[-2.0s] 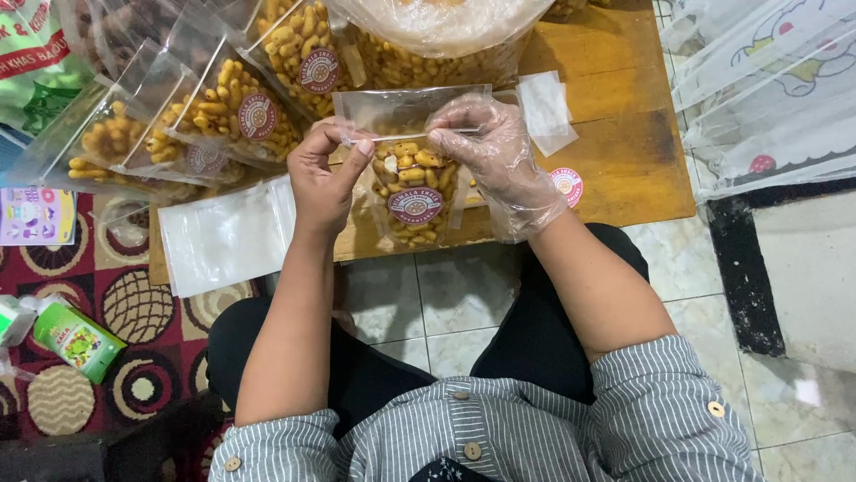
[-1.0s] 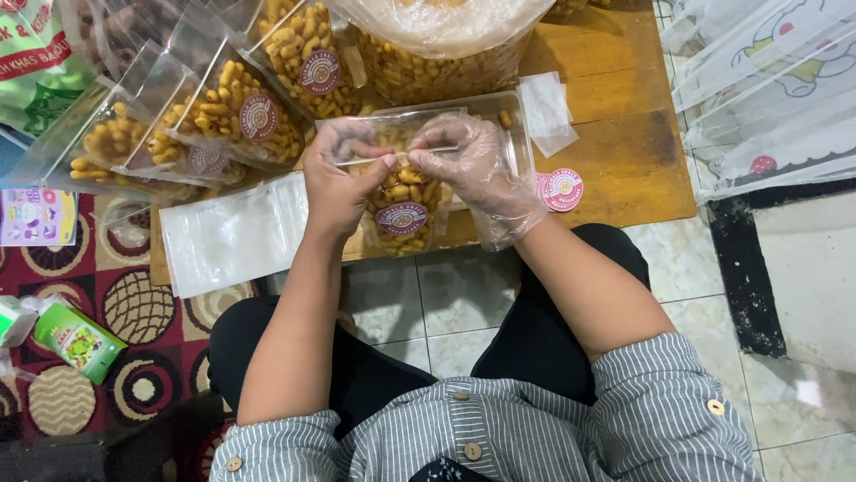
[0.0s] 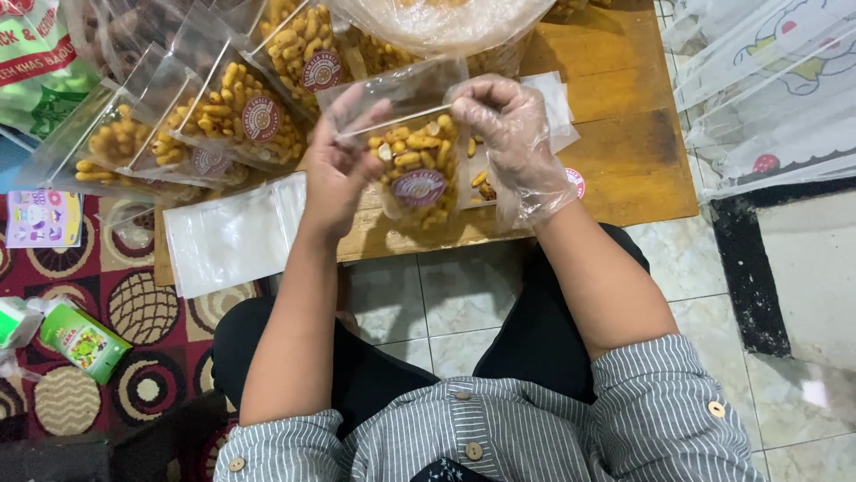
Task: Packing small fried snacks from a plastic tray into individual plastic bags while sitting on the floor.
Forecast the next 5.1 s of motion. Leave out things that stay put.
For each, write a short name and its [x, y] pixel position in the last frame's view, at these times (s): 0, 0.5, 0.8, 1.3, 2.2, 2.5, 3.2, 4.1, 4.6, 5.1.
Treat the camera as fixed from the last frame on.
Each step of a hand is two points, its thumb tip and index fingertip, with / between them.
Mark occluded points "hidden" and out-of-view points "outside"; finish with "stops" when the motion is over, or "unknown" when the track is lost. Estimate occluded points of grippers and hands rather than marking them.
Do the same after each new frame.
clear zip pouch of snacks with pink label: [408, 150] [358, 96] [349, 93] [351, 92] [351, 97] [378, 109] [383, 111] [481, 96] outside outside
left hand: [384, 155]/[362, 87] [363, 133]/[324, 86] [388, 148]/[321, 92] [392, 142]/[351, 113] [315, 124]/[347, 119] [331, 127]/[363, 132] [328, 121]/[360, 92] [370, 100]/[392, 61] [336, 82]/[368, 59] [304, 77]/[312, 58]
right hand: [455, 113]/[454, 102] [416, 181]/[418, 92] [391, 199]/[392, 138] [396, 193]/[394, 152] [414, 148]/[415, 134] [433, 130]/[431, 111] [438, 123]/[442, 120] [464, 162]/[457, 102] [623, 50]/[657, 6] [623, 11]/outside

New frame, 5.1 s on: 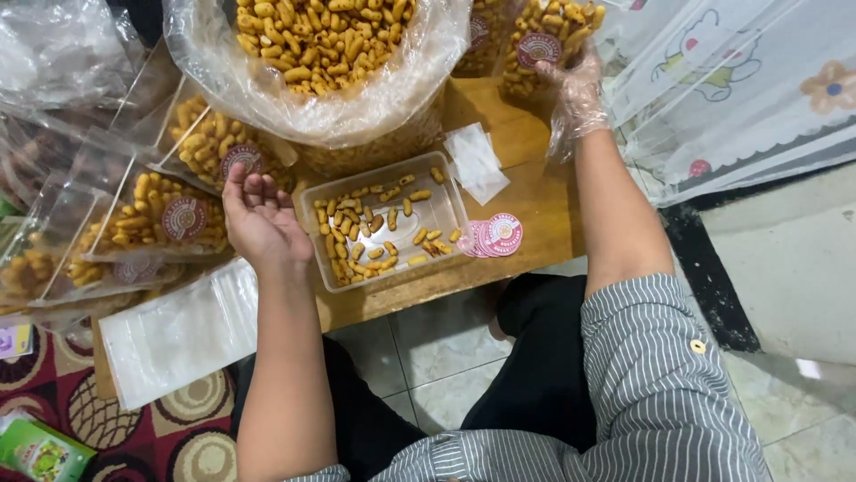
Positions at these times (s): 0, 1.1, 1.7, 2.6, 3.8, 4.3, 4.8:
clear zip pouch of snacks with pink label: [550, 33] [536, 43] stops
clear rectangular plastic tray: [385, 221] [385, 221] [385, 221] [385, 221] [416, 230] [465, 42] [451, 52]
left hand: [230, 186]/[237, 166] [228, 180]/[232, 162] [220, 181]/[223, 162] [241, 191]/[247, 173] [319, 268]/[320, 217] [299, 230]/[301, 204] [290, 227]/[292, 198]
right hand: [538, 66]/[564, 29] [533, 69]/[557, 27] [540, 78]/[565, 38] [555, 91]/[566, 76] [488, 227]/[499, 188] outside unknown

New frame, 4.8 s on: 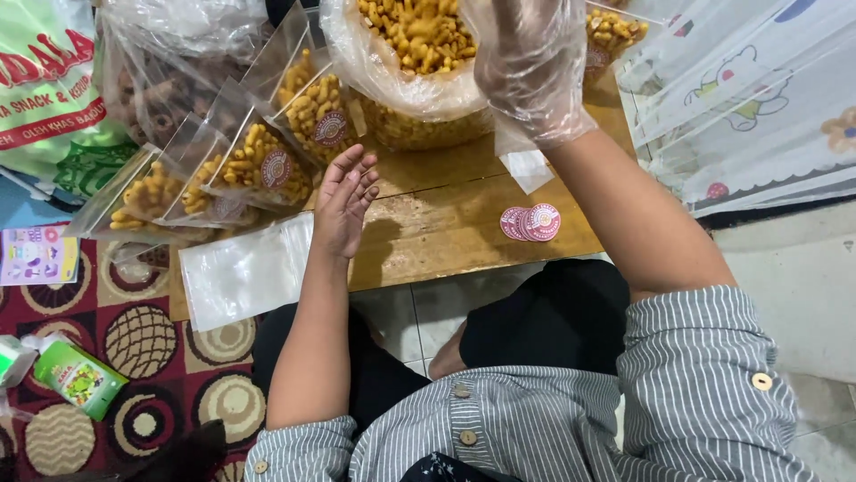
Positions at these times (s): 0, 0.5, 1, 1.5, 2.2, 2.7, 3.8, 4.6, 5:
clear rectangular plastic tray: [544, 31] [532, 38] [415, 162] [394, 220] [391, 198] [390, 181] [396, 177] stops
handful of yellow fried snacks: hidden hidden hidden hidden [390, 38] [415, 67] [416, 182] [421, 191] [422, 195]
left hand: [356, 174]/[358, 149] [382, 190]/[375, 164] [362, 214]/[335, 173] [329, 235]/[340, 213] [341, 248]/[340, 207] [331, 222]/[348, 183] [347, 209]/[374, 181] [353, 221]/[375, 182] [357, 222]/[373, 179]

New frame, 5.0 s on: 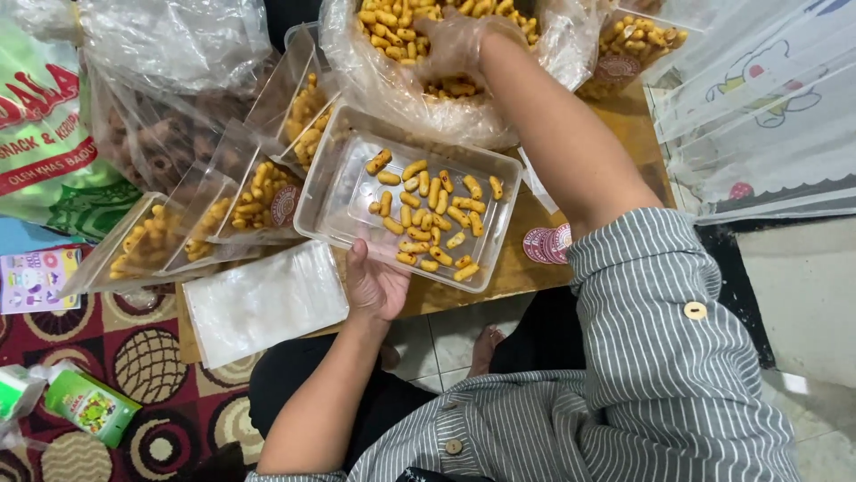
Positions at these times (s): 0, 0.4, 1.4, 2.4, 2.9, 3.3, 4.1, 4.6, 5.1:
clear rectangular plastic tray: [408, 199] [409, 197] [409, 191] [407, 191] [404, 190] [403, 189] [399, 186] stops
handful of yellow fried snacks: hidden [421, 65] [384, 178] hidden hidden hidden hidden hidden hidden
handful of yellow fried snacks: hidden hidden hidden hidden hidden [426, 73] [423, 53] [420, 192] hidden
left hand: [363, 247]/[378, 198] [362, 245]/[380, 200] [360, 230]/[382, 203] [368, 235]/[384, 206] [363, 239]/[377, 204] [358, 238]/[374, 208] [348, 222]/[365, 197] [340, 217]/[364, 191] [344, 229]/[364, 191]
right hand: [411, 83]/[414, 15] [413, 99]/[411, 58] [386, 209]/[345, 173] [409, 208]/[357, 166] [443, 91]/[430, 42] [450, 86]/[411, 66] [426, 95]/[389, 59] [422, 225]/[384, 196] [450, 144]/[415, 132]

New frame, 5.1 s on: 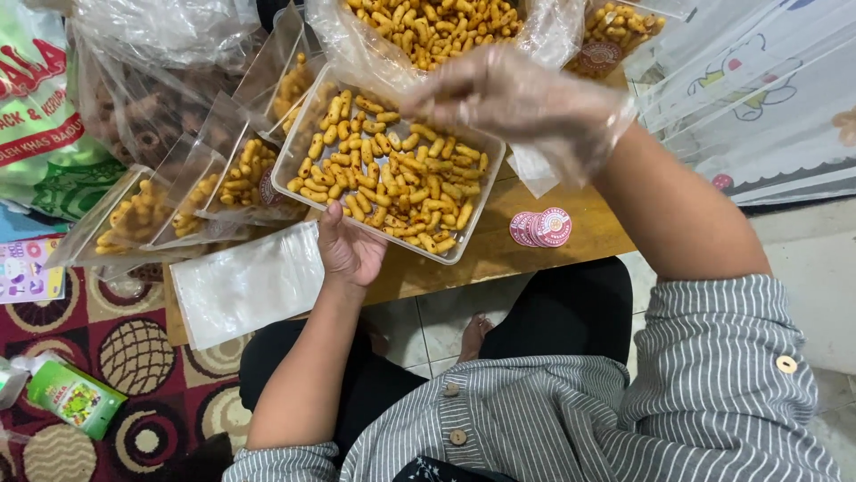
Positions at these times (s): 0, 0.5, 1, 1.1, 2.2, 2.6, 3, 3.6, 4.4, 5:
handful of yellow fried snacks: hidden hidden hidden hidden hidden hidden hidden hidden [426, 38] [368, 147]
right hand: [441, 118]/[407, 106] [432, 73]/[433, 9] [443, 92]/[413, 57] [442, 88]/[413, 63] [425, 176]/[390, 143] [447, 183]/[407, 173] [437, 118]/[399, 118] [437, 76]/[414, 9] [436, 63]/[412, 43] [369, 159]/[355, 139]

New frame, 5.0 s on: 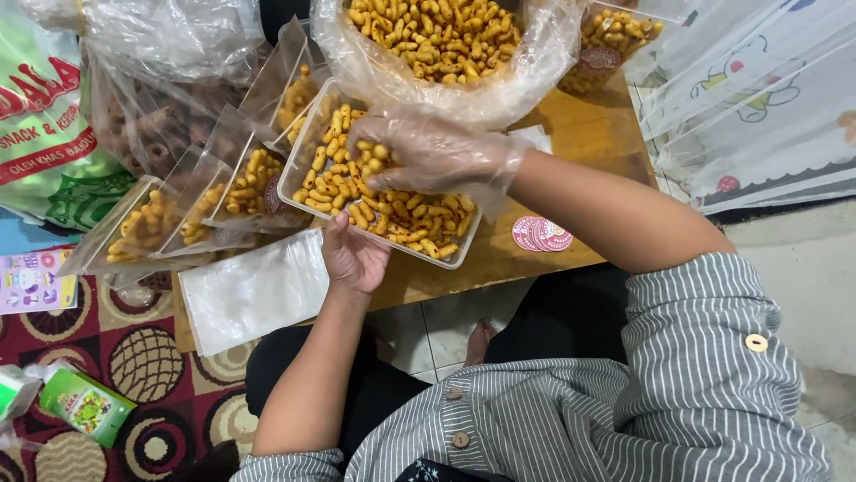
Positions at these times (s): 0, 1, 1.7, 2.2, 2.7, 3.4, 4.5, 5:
handful of yellow fried snacks: hidden hidden [417, 60] [426, 29] [378, 176] hidden hidden hidden
right hand: [372, 168]/[359, 149] [419, 48]/[428, 2] [433, 75]/[409, 64] [434, 74]/[419, 42] [377, 183]/[347, 156] [379, 231]/[337, 194] [412, 63]/outside [411, 84]/[388, 64]

